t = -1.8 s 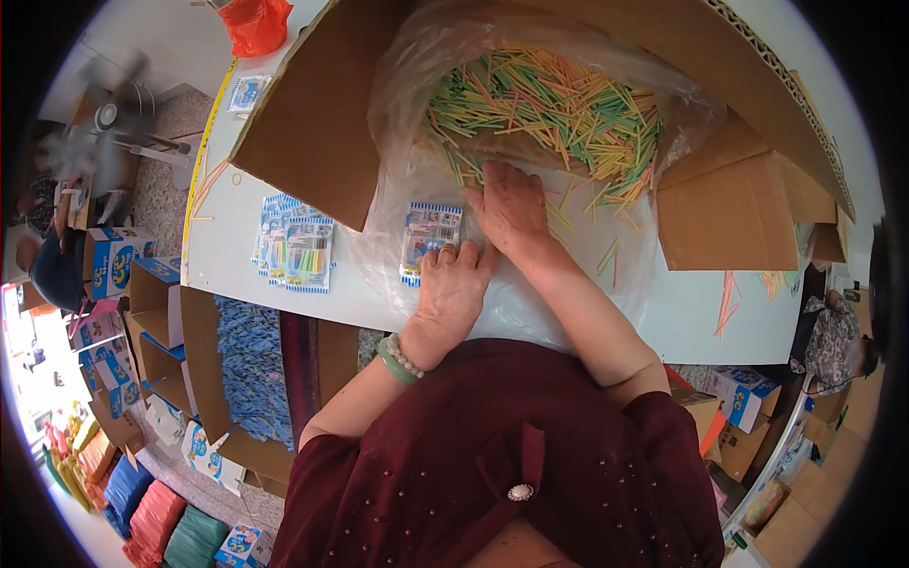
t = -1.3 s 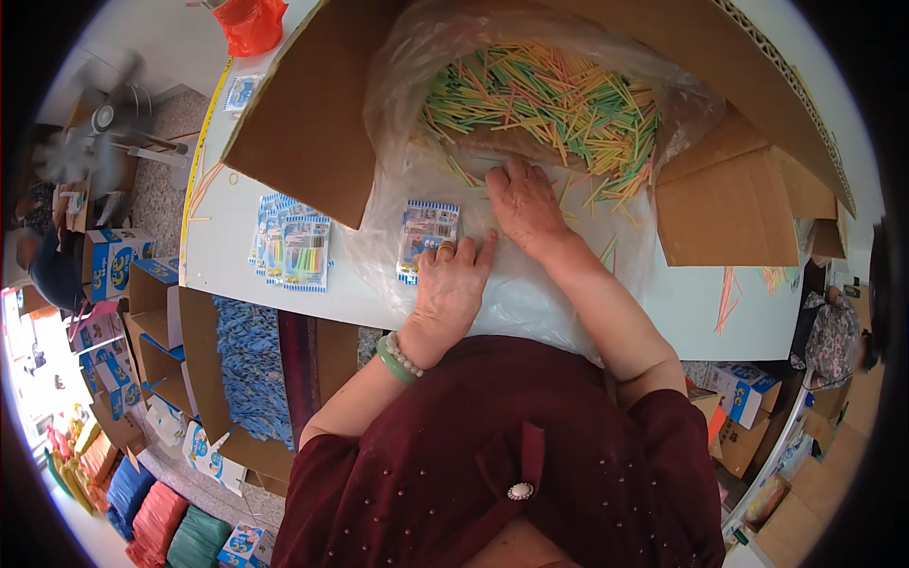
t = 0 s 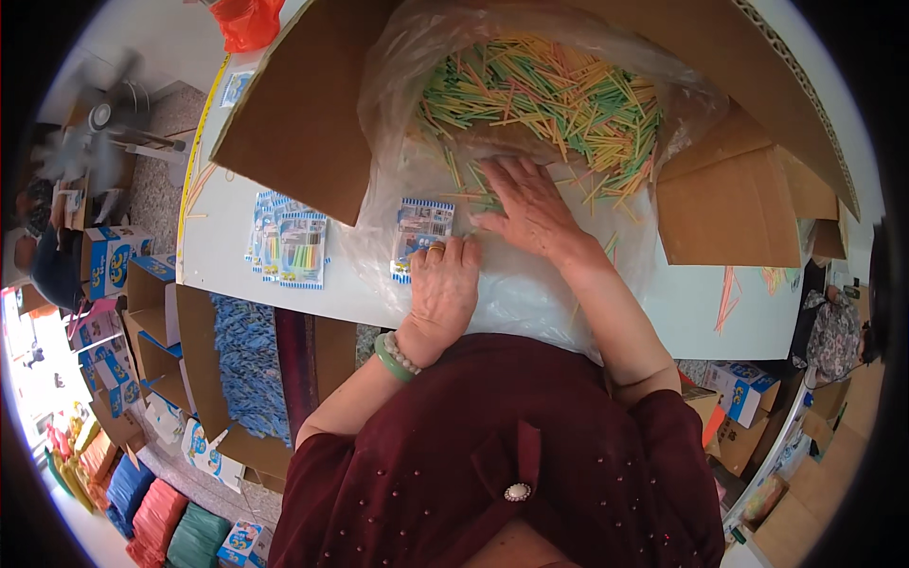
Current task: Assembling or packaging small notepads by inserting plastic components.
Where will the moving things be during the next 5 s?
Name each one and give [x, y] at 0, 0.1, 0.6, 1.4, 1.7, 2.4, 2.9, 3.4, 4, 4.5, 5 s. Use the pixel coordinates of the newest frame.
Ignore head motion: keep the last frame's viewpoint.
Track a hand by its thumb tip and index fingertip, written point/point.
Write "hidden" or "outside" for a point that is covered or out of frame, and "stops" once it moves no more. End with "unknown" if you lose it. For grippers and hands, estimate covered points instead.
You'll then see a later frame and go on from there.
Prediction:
bunch of colored plastic sticks: [486, 200] [486, 200] [487, 203] [488, 204] [500, 205] [543, 218] [561, 217] [550, 204] [552, 221] [539, 198] [527, 177]
left hand: [465, 265]/[469, 240] [464, 265]/[468, 240] [462, 277]/[472, 272] [463, 277]/[471, 274] [461, 276]/[469, 270] [473, 265]/[478, 258] [507, 229]/[509, 223] [519, 218]/[521, 213] [507, 233]/[510, 226] [469, 221]/[470, 218] [490, 200]/[492, 199]
right hand: [480, 210]/[482, 158] [494, 227]/[493, 168] [492, 225]/[486, 171] [507, 204]/[503, 192] [512, 210]/[506, 195] [531, 214]/[542, 206] [544, 212]/[558, 206] [527, 207]/[524, 204] [528, 216]/[540, 210] [502, 182]/[503, 170] [504, 191]/[505, 184]

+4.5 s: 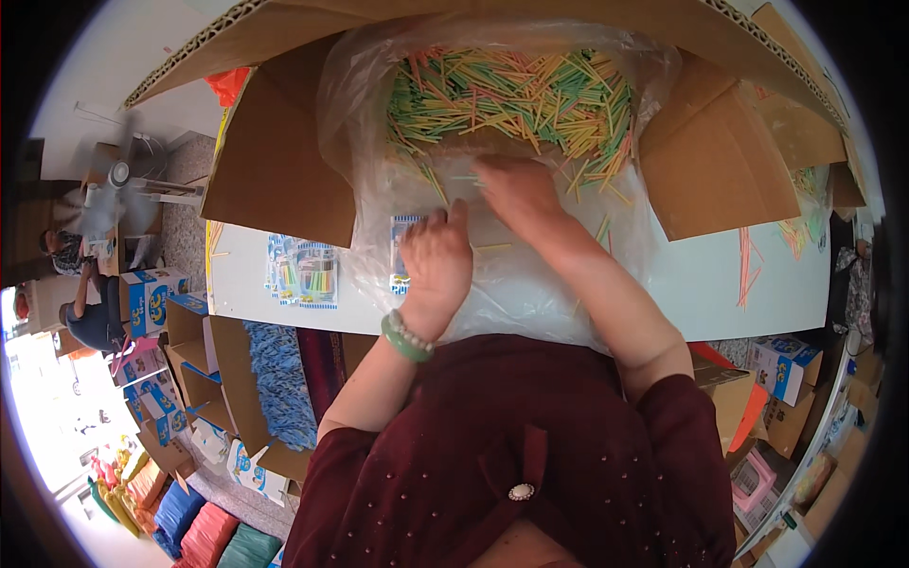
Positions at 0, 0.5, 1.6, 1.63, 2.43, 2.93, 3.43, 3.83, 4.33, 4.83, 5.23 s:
blue and white printed packet: [403, 251] [403, 251] [403, 251] [403, 251] [403, 251] [403, 251] [403, 251] [417, 251] [423, 247] [454, 254] [458, 249]
bunch of colored plastic sticks: [516, 196] [503, 177] hidden hidden [502, 221] [503, 223] [494, 225] [486, 226] [484, 223] [493, 228] [496, 222]
left hand: [458, 228]/[458, 225] [472, 205]/[474, 204] [516, 227]/[510, 191] [513, 227]/[508, 191] [318, 271]/[306, 273] [313, 251]/[296, 241] [404, 267]/[389, 258] [407, 240]/[391, 250] [405, 232]/[408, 229] [463, 241]/[459, 249] [455, 248]/[437, 261]
right hand: [484, 186]/[484, 175] [483, 195]/[485, 188] [490, 219]/[488, 204] [490, 219]/[488, 206] [488, 220]/[491, 215] [487, 221]/[490, 216] [483, 228]/[484, 223] [481, 225]/[484, 220] [463, 229]/[462, 220] [464, 243]/[471, 240] [493, 229]/[495, 217]

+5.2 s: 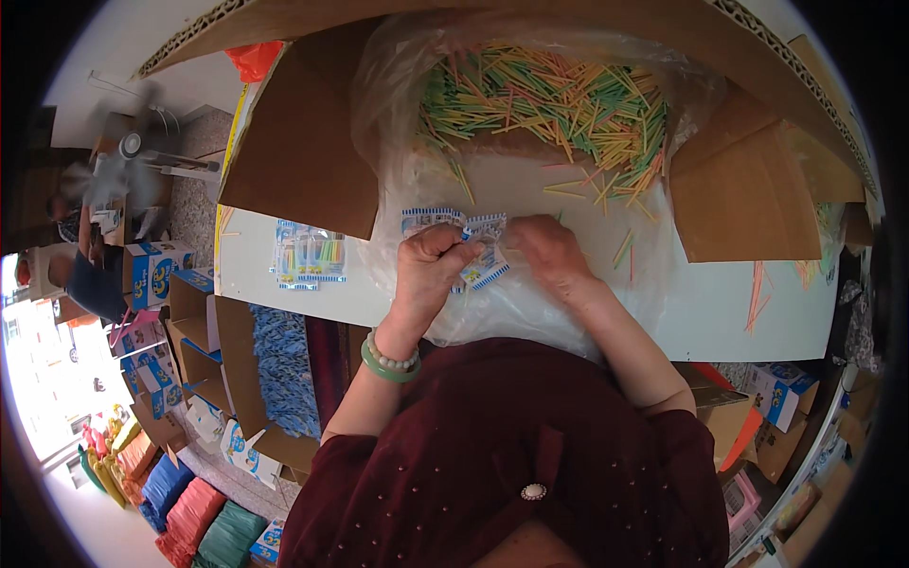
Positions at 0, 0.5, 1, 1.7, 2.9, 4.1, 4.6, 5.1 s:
blue and white printed packet: [483, 251] [517, 275] [513, 271] [497, 281] [488, 256] [313, 269] stops
bunch of colored plastic sticks: [524, 228] [532, 221] [546, 231] hidden hidden hidden hidden hidden
left hand: [478, 249]/[458, 261] [510, 271]/[489, 281] [512, 263]/[498, 274] [513, 255]/[519, 241] [473, 254]/[475, 246] [422, 265]/[423, 246] [432, 260]/[434, 243] [489, 234]/[474, 192]
right hand: [518, 233]/[520, 221] [539, 178]/[532, 181] [562, 196]/[549, 197] [516, 232]/[501, 233] [492, 263]/[483, 249] [499, 101]/[495, 93] [531, 78]/[533, 56] [525, 209]/[525, 182]

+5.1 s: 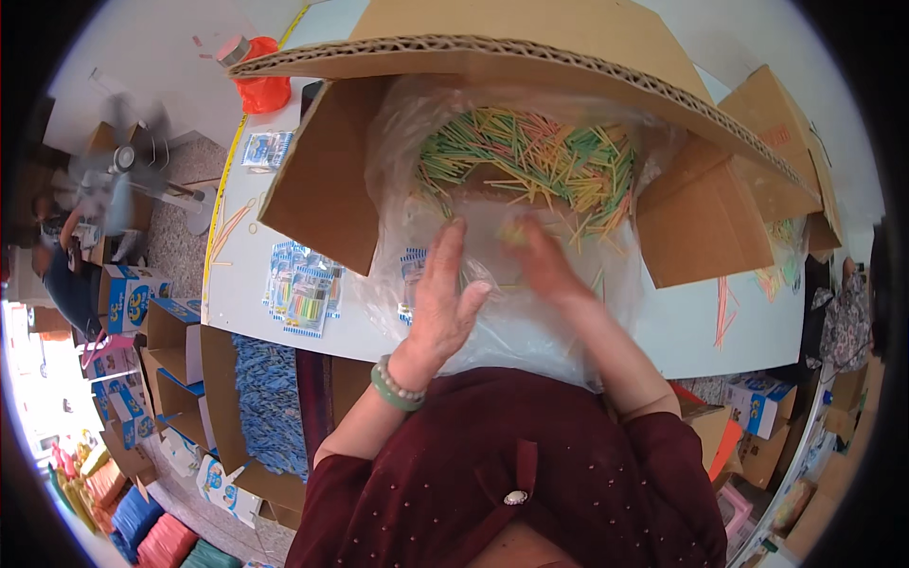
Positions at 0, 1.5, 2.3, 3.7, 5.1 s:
blue and white printed packet: [418, 283] [418, 283] [418, 283] [502, 320] [510, 343]
bunch of colored plastic sticks: [513, 233] [516, 292] [542, 299] [542, 313] [549, 313]
left hand: [481, 270]/[468, 232] [524, 301]/[520, 282] [413, 287]/[386, 278] [493, 305]/[479, 319] [500, 338]/[499, 341]
right hand: [508, 249]/[508, 224] [510, 295]/[518, 280] [527, 299]/[534, 291] [521, 314]/[513, 302] [570, 284]/[561, 285]

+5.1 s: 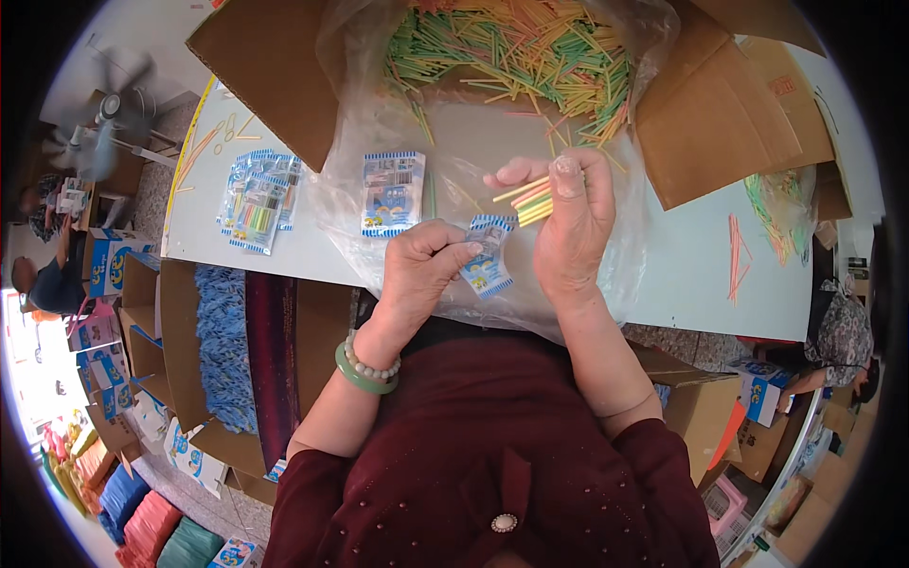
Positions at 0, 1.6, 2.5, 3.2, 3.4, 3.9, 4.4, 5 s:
blue and white printed packet: [487, 256] [489, 272] [458, 243] [470, 238] [462, 235] [389, 270] [270, 226] [283, 191]
bunch of colored plastic sticks: [534, 200] [521, 235] [490, 220] hidden hidden hidden hidden hidden
left hand: [475, 251]/[474, 256] [476, 254]/[474, 267] [456, 235]/[464, 227] [460, 244]/[465, 227] [459, 234]/[458, 226] [392, 257]/[394, 252] [249, 240]/[234, 236] [271, 220]/[268, 222]
right hand: [559, 158]/[548, 167] [526, 220]/[534, 209] [495, 233]/[485, 209] [474, 247]/[472, 224] [480, 258]/[475, 241] [400, 280]/[396, 268] [281, 239]/[298, 235] [309, 203]/[324, 180]

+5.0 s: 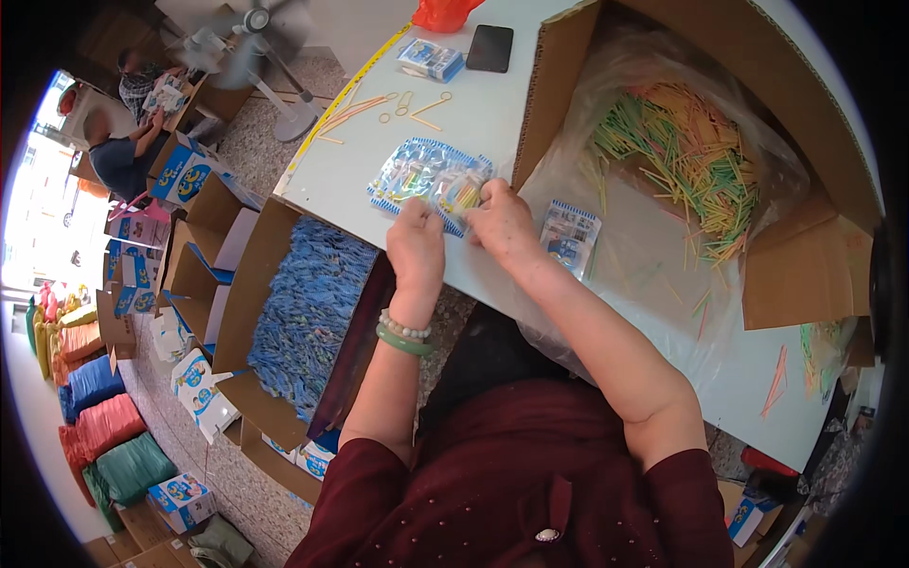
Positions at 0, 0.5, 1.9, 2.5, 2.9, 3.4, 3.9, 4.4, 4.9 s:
bunch of colored plastic sticks: hidden hidden hidden [670, 256] [642, 257] [631, 245] [680, 273] [668, 272] [651, 266]
left hand: [426, 214]/[421, 215] [459, 198]/[440, 163] [572, 300]/[574, 290] [640, 300]/[632, 255] [641, 283]/[638, 276] [638, 264]/[637, 265] [640, 293]/[635, 281] [637, 286]/[644, 268] [550, 244]/[514, 225]
right hand: [468, 215]/[486, 198] [480, 241]/[488, 223] [731, 211]/[730, 203] [677, 234]/[678, 226] [646, 247]/[646, 245] [669, 261]/[674, 252] [665, 254]/[663, 247] [651, 264]/[652, 258] [638, 261]/[643, 254]

